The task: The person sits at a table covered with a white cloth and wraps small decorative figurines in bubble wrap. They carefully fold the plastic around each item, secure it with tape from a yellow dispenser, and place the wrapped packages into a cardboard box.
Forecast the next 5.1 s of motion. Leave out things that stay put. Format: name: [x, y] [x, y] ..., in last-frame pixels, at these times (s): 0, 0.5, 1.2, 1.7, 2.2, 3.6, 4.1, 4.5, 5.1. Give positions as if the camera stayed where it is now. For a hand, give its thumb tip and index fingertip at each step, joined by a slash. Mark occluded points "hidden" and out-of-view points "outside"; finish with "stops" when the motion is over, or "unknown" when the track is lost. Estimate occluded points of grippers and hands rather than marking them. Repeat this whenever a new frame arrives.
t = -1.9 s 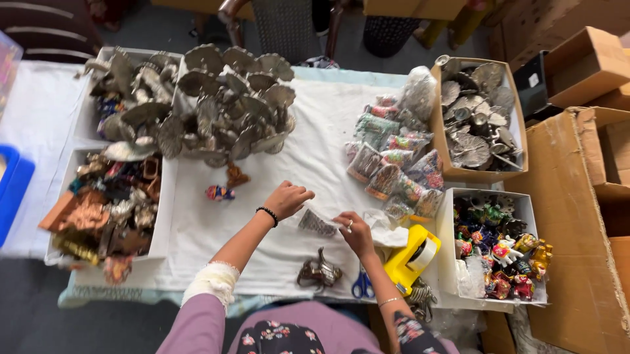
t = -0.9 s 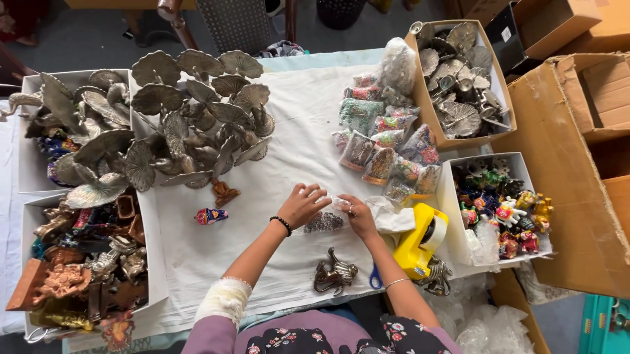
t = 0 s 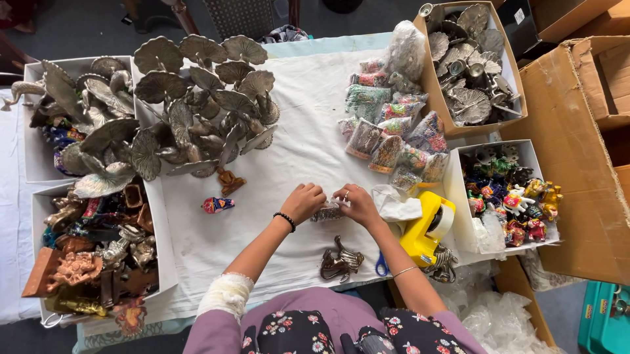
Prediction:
dark metal figurine in bubble wrap: [327, 211] [333, 211] [328, 206] [320, 202] [320, 203] [317, 202] [320, 204] stops
left hand: [324, 207]/[322, 202] [321, 213]/[324, 211] [325, 227]/[328, 214] [320, 220]/[321, 211] [321, 222]/[321, 212] [318, 220]/[319, 209] [313, 220]/[320, 211] [314, 223]/[320, 211] [313, 226]/[322, 207]
right hand: [340, 204]/[335, 197] [344, 220]/[334, 214] [370, 233]/[364, 227] [432, 253]/[429, 248] [425, 249]/[423, 245] [410, 269]/[407, 272] [428, 275]/[433, 274] [337, 214]/[334, 213] [324, 212]/[340, 205]

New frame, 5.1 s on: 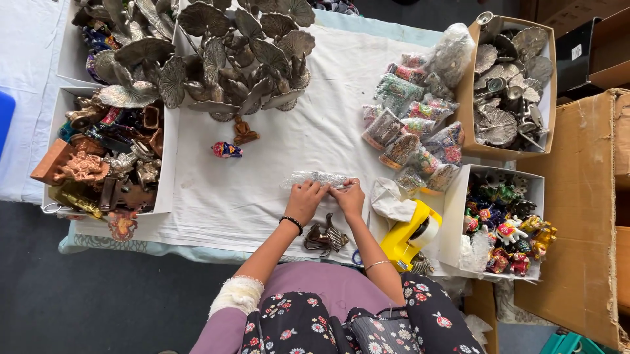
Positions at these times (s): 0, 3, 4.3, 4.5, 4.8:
left hand: [313, 198]/[328, 182] [320, 194]/[332, 176] [335, 187]/[338, 178] stops
right hand: [328, 187]/[345, 185] [460, 321]/[457, 338] [342, 173]/[341, 167] stops

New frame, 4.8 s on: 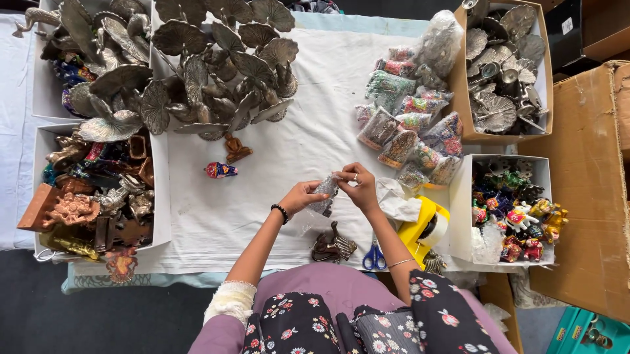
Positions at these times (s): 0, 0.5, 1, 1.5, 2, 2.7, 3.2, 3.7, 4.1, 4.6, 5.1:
dark metal figurine in bubble wrap: [324, 195] [325, 197] [339, 201] [327, 203] [314, 195] [318, 186] [319, 185] [339, 185] [330, 183] [328, 182] [328, 188]
left hand: [328, 197]/[331, 185] [325, 173]/[332, 182] [344, 191]/[347, 194] [329, 179]/[336, 191] [317, 176]/[321, 182] [320, 167]/[324, 173] [321, 168]/[324, 170] [337, 174]/[341, 167] [327, 173]/[335, 165] [327, 168]/[330, 162] [329, 195]/[329, 188]
right hand: [335, 181]/[334, 171] [339, 198]/[328, 181] [349, 191]/[350, 178] [339, 200]/[333, 181] [419, 242]/[422, 232] [422, 266]/[417, 269] [411, 284]/[412, 288] [343, 175]/[341, 179] [330, 172]/[342, 187] [337, 170]/[336, 163] [335, 162]/[334, 167]

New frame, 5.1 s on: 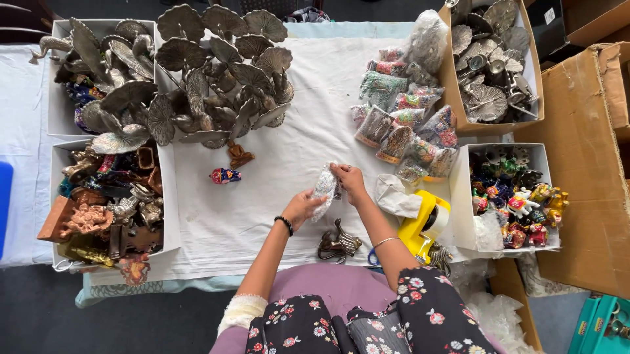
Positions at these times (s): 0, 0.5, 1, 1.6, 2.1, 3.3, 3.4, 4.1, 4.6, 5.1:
dark metal figurine in bubble wrap: [325, 190] [322, 187] [323, 184] [323, 186] [325, 183] [326, 186] [326, 183] [323, 181] stops
left hand: [325, 197]/[326, 190] [295, 204]/[299, 209] [315, 212]/[320, 202] [316, 203]/[315, 197] [318, 218]/[315, 208] [325, 208]/[326, 200] [324, 209]/[327, 202] [321, 203]/[322, 191] [321, 210]/[324, 202] [319, 202]/[323, 195]
right hand: [330, 165]/[329, 170] [345, 185]/[339, 174] [336, 206]/[332, 206] [334, 211]/[332, 209] [326, 205]/[326, 200] [345, 215]/[336, 212] [343, 212]/[334, 208] [331, 209]/[329, 200] [333, 199]/[331, 195] [331, 198]/[332, 194]

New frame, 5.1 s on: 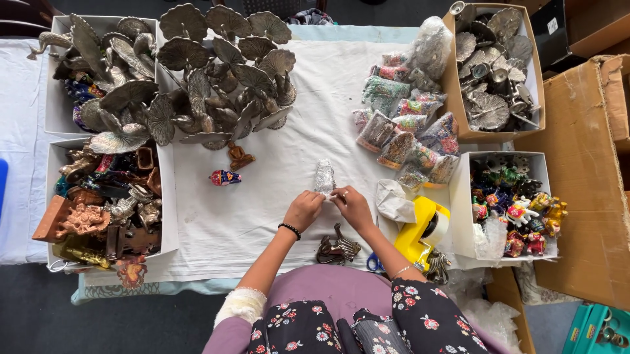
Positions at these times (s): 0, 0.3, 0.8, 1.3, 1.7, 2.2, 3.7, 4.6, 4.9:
dark metal figurine in bubble wrap: [324, 179] [325, 178] [328, 159] [333, 149] [334, 146] [332, 148] [314, 176] [327, 167] [330, 174]
left hand: [319, 204]/[323, 197] [323, 198]/[326, 193] [325, 162]/[318, 152] [327, 151]/[331, 138] [323, 149]/[332, 135] [320, 150]/[326, 143] [310, 175]/[301, 167] [321, 158]/[321, 169] [327, 158]/[324, 178]
right hand: [331, 201]/[332, 196] [333, 200]/[335, 189] [336, 160]/[338, 153] [338, 149]/[341, 141] [335, 146]/[339, 139] [331, 155]/[332, 139] [420, 265]/[415, 267] [415, 282]/[413, 280] [402, 237]/[402, 233]

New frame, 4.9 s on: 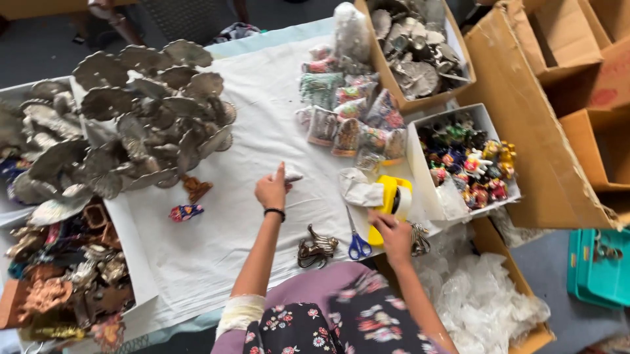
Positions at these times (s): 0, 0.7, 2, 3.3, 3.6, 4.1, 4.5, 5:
dark metal figurine in bubble wrap: [289, 177] [294, 182] [292, 188] [293, 188] [298, 188] [288, 188] [285, 195] [291, 194]
left hand: [282, 163]/[285, 183] [284, 172]/[287, 177] [291, 202]/[279, 198] [282, 201]/[277, 200] [285, 199]/[282, 199] [283, 192]/[278, 190] [288, 191]/[286, 186] [290, 196]/[288, 179]
right hand: [373, 219]/[372, 215] [293, 176]/[296, 176] [399, 233]/[406, 229] [402, 246]/[398, 248] [400, 245]/[401, 250] [348, 229]/[351, 223] [306, 204]/[303, 205] [312, 197]/[309, 191]

